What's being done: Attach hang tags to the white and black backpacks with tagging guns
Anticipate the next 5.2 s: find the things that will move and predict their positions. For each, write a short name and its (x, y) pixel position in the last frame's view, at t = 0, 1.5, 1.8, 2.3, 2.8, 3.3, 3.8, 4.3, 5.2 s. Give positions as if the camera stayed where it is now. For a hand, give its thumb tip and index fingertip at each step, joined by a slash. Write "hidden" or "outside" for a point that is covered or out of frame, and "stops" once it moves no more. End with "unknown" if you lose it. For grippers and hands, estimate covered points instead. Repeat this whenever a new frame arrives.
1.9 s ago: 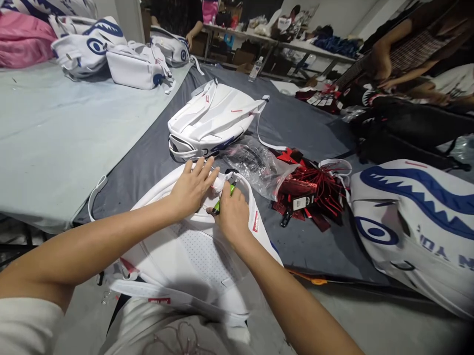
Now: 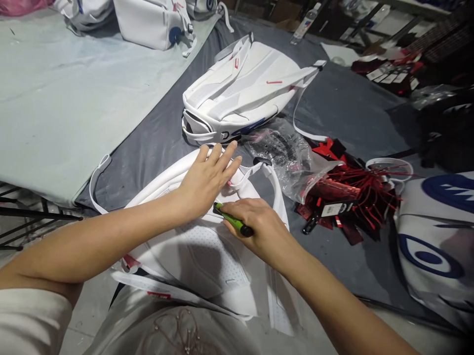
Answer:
white shark-print backpack: (204, 242) (198, 246) (202, 248) (205, 250) (212, 253) (212, 251) (205, 250) (206, 248) (204, 247)
green pen-shaped tool with black end: (233, 219) (228, 222) (226, 221) (213, 215) (221, 218) (216, 215) (209, 211) stops
left hand: (219, 183)/(240, 159) (220, 180)/(238, 160) (214, 189)/(238, 160) (192, 184)/(223, 148) (190, 181)/(214, 135) (189, 179)/(214, 137) (191, 176)/(213, 140) stops
right hand: (227, 221)/(222, 219) (223, 223)/(218, 216) (221, 222)/(216, 217) (204, 216)/(202, 203) (212, 217)/(209, 206) (206, 210)/(203, 201) (201, 208)/(198, 197) (206, 211)/(200, 198) (206, 211)/(197, 198)

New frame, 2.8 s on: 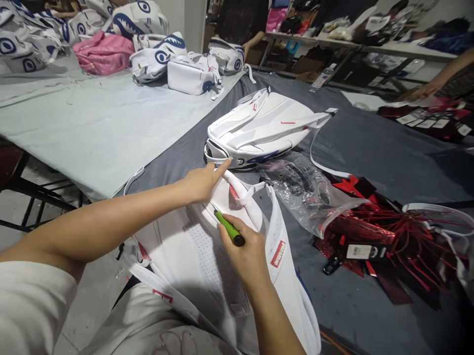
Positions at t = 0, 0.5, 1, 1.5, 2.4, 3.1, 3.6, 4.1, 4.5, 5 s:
white shark-print backpack: (218, 261) (218, 259) (213, 257) (214, 255) (211, 253) (210, 252) (211, 255) (213, 255) (209, 256) (210, 244)
green pen-shaped tool with black end: (230, 228) (226, 224) (220, 219) (222, 219) (219, 219) (219, 217) (218, 218) (221, 219) (219, 219) (251, 239)
left hand: (207, 194)/(231, 159) (206, 192)/(231, 160) (208, 190)/(230, 163) (208, 190)/(230, 163) (206, 190)/(230, 164) (207, 189)/(229, 163) (207, 190)/(229, 163) (209, 190)/(230, 164) (206, 189)/(229, 164) (214, 186)/(227, 162)
right hand: (222, 225)/(221, 216) (217, 218)/(216, 210) (213, 216)/(212, 207) (218, 219)/(213, 208) (218, 219)/(211, 207) (217, 221)/(211, 207) (216, 221)/(209, 209) (217, 220)/(210, 208) (214, 221)/(208, 207) (249, 229)/(241, 221)

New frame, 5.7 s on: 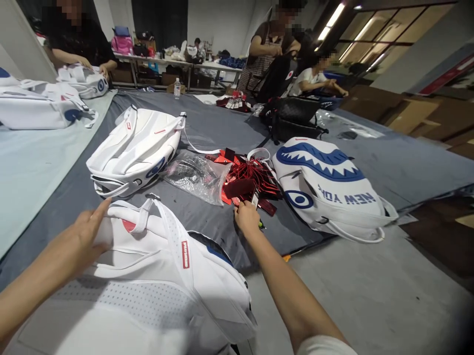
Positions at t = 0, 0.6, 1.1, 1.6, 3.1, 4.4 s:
white shark-print backpack: (141, 286) (137, 282) (146, 273) (141, 292) outside outside
green pen-shaped tool with black end: (259, 224) (238, 218) (222, 213) (225, 216) (162, 254) (144, 245)
clear plastic bag of dark cards: (196, 176) (191, 187) (191, 187) (193, 189) stops
left hand: (105, 231)/(106, 200) (105, 234)/(108, 201) (105, 237)/(107, 201) (100, 239)/(107, 199) (73, 294)/(36, 266) (84, 285)/(55, 257)
right hand: (233, 206)/(233, 204) (193, 209)/(189, 209) (197, 209)/(198, 204) (201, 213)/(199, 214) (148, 252)/(137, 251) (89, 269)/(88, 266)

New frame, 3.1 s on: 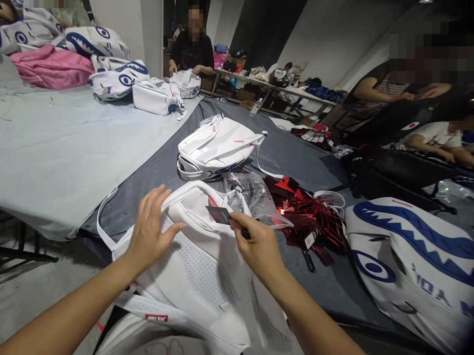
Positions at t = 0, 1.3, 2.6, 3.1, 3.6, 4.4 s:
white shark-print backpack: (194, 266) (181, 267) (364, 203) (412, 220) (458, 237) (458, 237)
white shark-print backpack: (216, 146) (216, 146) (216, 146) (221, 148) (217, 146) (183, 240)
green pen-shaped tool with black end: (244, 233) (221, 220) hidden hidden hidden (262, 214)
right hand: (233, 226)/(223, 221) (185, 215)/(181, 214) unknown

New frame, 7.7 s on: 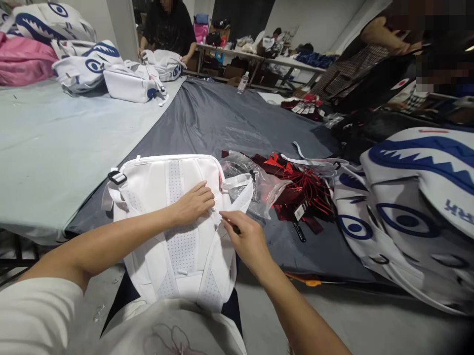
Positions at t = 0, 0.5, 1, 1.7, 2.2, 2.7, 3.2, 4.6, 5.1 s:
white shark-print backpack: (176, 232) (175, 231) (175, 230) (174, 228) (173, 233) (182, 218) (179, 218) (163, 229) (162, 231)
green pen-shaped tool with black end: (236, 229) (249, 206) (251, 208) (247, 202) (244, 198) (251, 204) hidden (241, 220) (213, 203)
left hand: (210, 210)/(209, 208) (210, 210)/(207, 209) (210, 212)/(209, 210) (212, 212)/(207, 209) (211, 210)/(208, 208) (211, 210)/(217, 203) (199, 175)/(190, 159) stops
right hand: (220, 224)/(213, 220) (218, 210)/(214, 211) (216, 209)/(216, 210) (214, 205)/(213, 206) (215, 212)/(214, 212) (218, 204)/(212, 206) (216, 204)/(216, 211) (213, 211)/(208, 208) (213, 205)/(204, 202)

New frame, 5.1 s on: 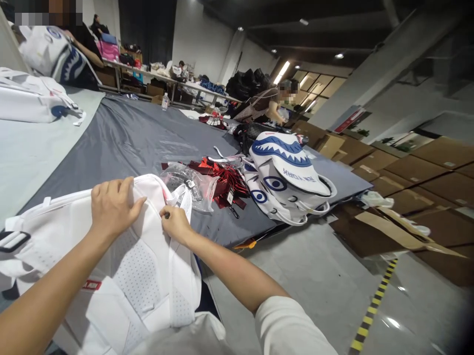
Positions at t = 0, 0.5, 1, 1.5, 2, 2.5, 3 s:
white shark-print backpack: (118, 266) (126, 246) (130, 251) (143, 250) (143, 247) (130, 247) (126, 247)
green pen-shaped tool with black end: (167, 215) (172, 218) (178, 221) (173, 234) (205, 216) (197, 231) (190, 219)
left hand: (145, 196)/(134, 179) (152, 203)/(143, 184) (151, 209)/(157, 205) (164, 223)/(160, 215) (159, 220)/(157, 207) (168, 228)/(165, 222) (171, 227)/(166, 226)
right hand: (167, 217)/(158, 216) (162, 204)/(157, 201) (166, 224)/(165, 224) (169, 230)/(165, 223) (195, 202)/(194, 197) (183, 226)/(182, 220) (174, 215)/(175, 225)

